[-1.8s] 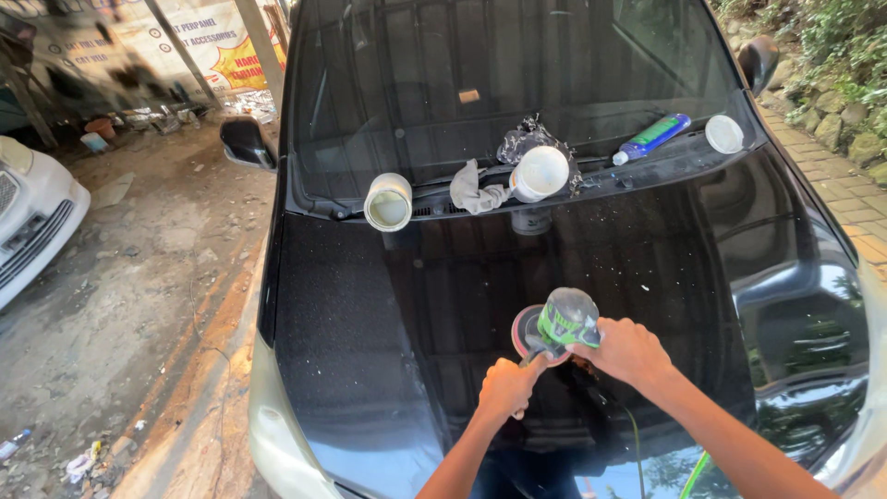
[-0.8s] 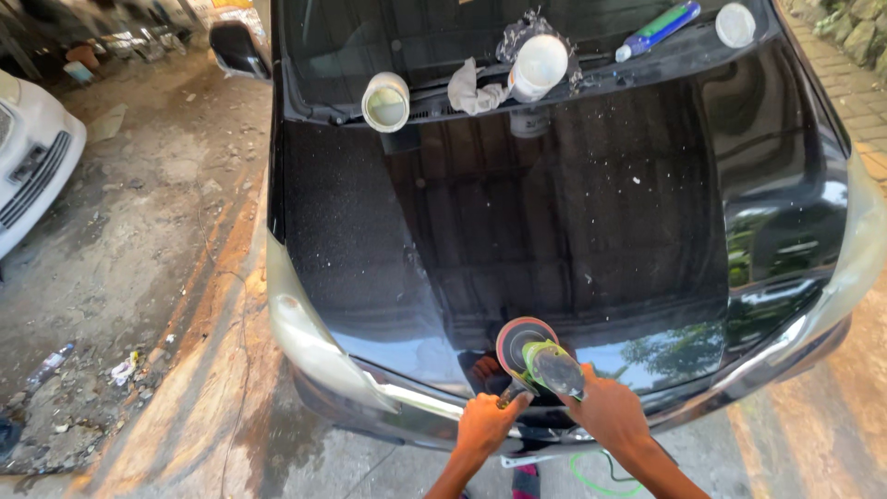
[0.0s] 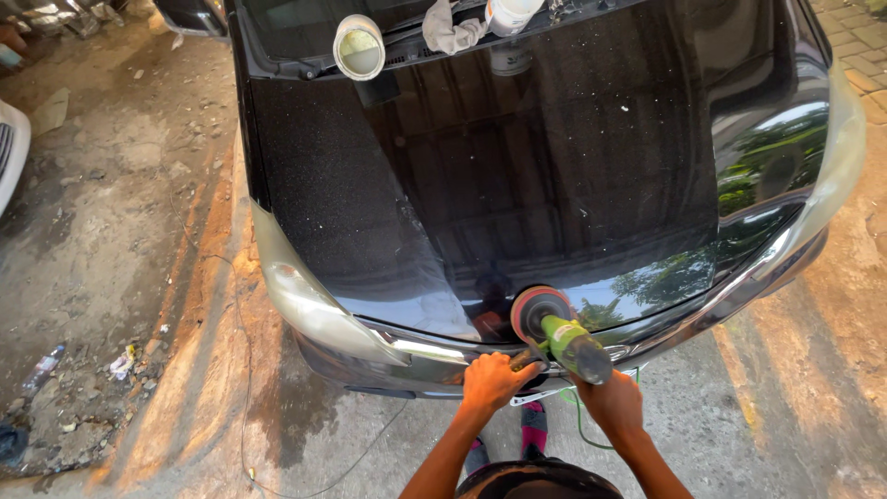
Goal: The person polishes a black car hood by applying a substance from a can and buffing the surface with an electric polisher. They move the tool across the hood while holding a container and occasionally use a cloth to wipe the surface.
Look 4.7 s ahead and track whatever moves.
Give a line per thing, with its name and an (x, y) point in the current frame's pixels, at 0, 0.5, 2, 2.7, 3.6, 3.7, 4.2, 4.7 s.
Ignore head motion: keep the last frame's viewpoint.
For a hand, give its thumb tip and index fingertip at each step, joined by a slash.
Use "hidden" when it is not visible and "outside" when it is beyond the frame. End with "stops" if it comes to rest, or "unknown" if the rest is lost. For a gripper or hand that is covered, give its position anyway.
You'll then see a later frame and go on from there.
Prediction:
green electric polisher: (564, 340) (495, 359) (542, 336) (478, 288) (470, 267) (467, 260) (450, 225) (459, 233)
left hand: (540, 367)/(506, 372) (481, 391)/(459, 402) (534, 374)/(519, 393) (484, 321)/(482, 345) (474, 298)/(472, 336) (471, 290)/(471, 328) (456, 251)/(459, 290) (465, 262)/(468, 306)
right hand: (570, 372)/(587, 374) (520, 397)/(531, 379) (567, 367)/(587, 349) (507, 296)/(511, 275) (496, 274)/(499, 250) (493, 266)/(497, 243) (476, 230)/(486, 213) (484, 241)/(494, 221)

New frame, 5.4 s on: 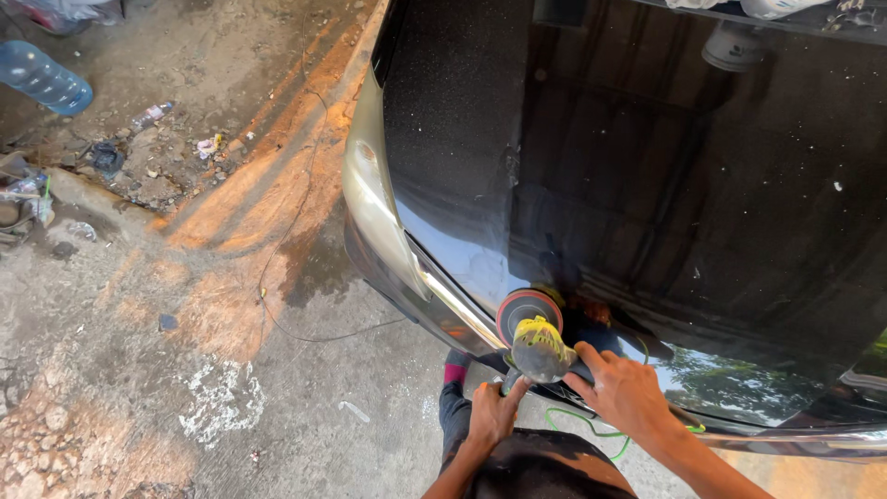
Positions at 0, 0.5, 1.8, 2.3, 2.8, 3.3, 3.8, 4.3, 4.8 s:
green electric polisher: (536, 341) (537, 377) (538, 157) (551, 264) (519, 359) (592, 418) (544, 409) (542, 396) (619, 436)
left hand: (529, 378)/(510, 411) (528, 411)/(509, 434) (526, 192)/(498, 235) (537, 297)/(510, 332) (508, 395)/(496, 406) (558, 444)/(520, 436) (513, 428)/(482, 422) (512, 420)/(481, 413) (584, 455)/(540, 436)
right hand: (566, 377)/(579, 345) (567, 410)/(579, 378) (564, 184)/(589, 175) (575, 293)/(597, 274) (548, 401)/(564, 368) (608, 479)/(620, 447) (553, 458)/(566, 430) (554, 446)/(562, 424) (608, 489)/(620, 477)

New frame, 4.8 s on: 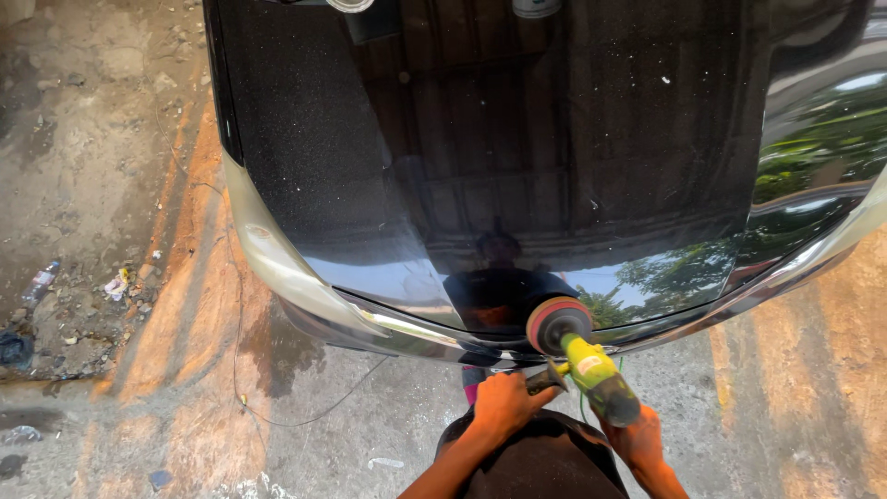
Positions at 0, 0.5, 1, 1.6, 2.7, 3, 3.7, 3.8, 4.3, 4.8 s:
green electric polisher: (583, 360) (495, 334) (601, 333) (497, 329) (467, 300) (431, 211) (419, 191) (440, 215) (474, 308) (508, 348)
left hand: (557, 391)/(520, 395) (477, 367)/(451, 380) (568, 362)/(529, 364) (480, 361)/(451, 375) (456, 335)/(441, 365) (427, 248)/(417, 289) (419, 228)/(414, 273) (435, 248)/(430, 290) (468, 344)/(459, 370) (490, 382)/(469, 397)
right hand: (598, 409)/(602, 393) (519, 369)/(529, 354) (606, 379)/(613, 379) (523, 365)/(532, 350) (491, 329)/(506, 309) (449, 231)/(482, 217) (438, 211)/(468, 193) (459, 233)/(488, 215) (507, 340)/(518, 312) (542, 387)/(542, 363)

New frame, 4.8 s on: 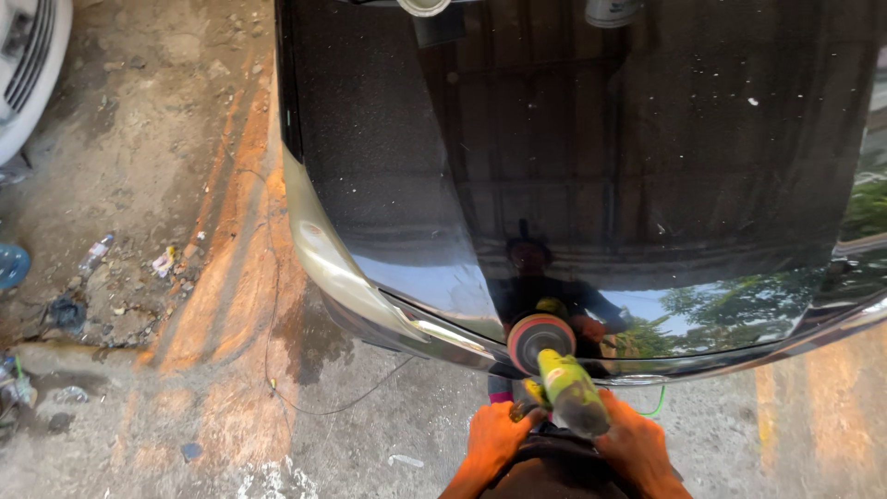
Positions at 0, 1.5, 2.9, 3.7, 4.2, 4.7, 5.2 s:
green electric polisher: (561, 377) (512, 121) (575, 139) outside outside (671, 52) (694, 183)
left hand: (543, 411)/(518, 424) (509, 159)/(494, 205) (572, 172)/(548, 215) (568, 4)/(542, 49) outside/(598, 34) (656, 89)/(617, 137) (679, 218)/(633, 256)
right hand: (597, 421)/(597, 395) (534, 141)/(559, 129) (595, 160)/(626, 151) outside outside (681, 82)/(713, 75) (708, 213)/(731, 204)

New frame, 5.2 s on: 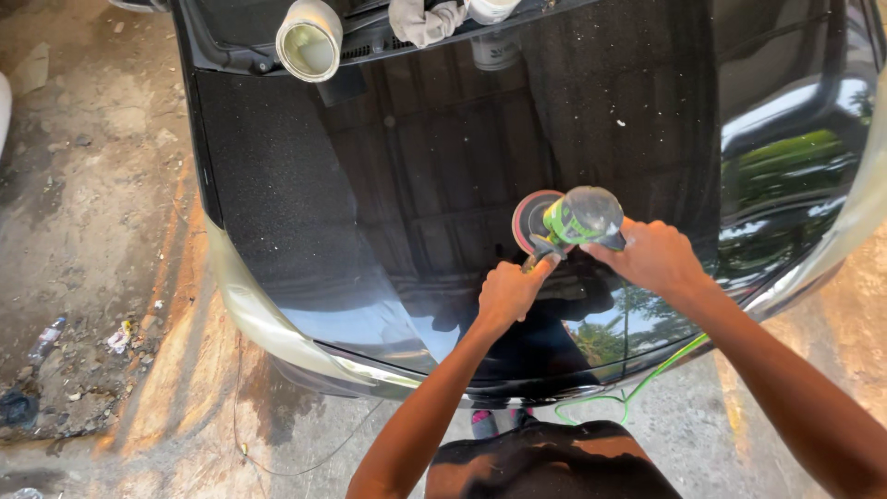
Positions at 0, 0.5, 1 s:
green electric polisher: (571, 222) (594, 312) (593, 388)
left hand: (558, 258)/(528, 296) (580, 353)/(548, 376) (578, 436)/(546, 448)
right hand: (587, 249)/(611, 237) (617, 349)/(644, 318) (618, 433)/(635, 412)

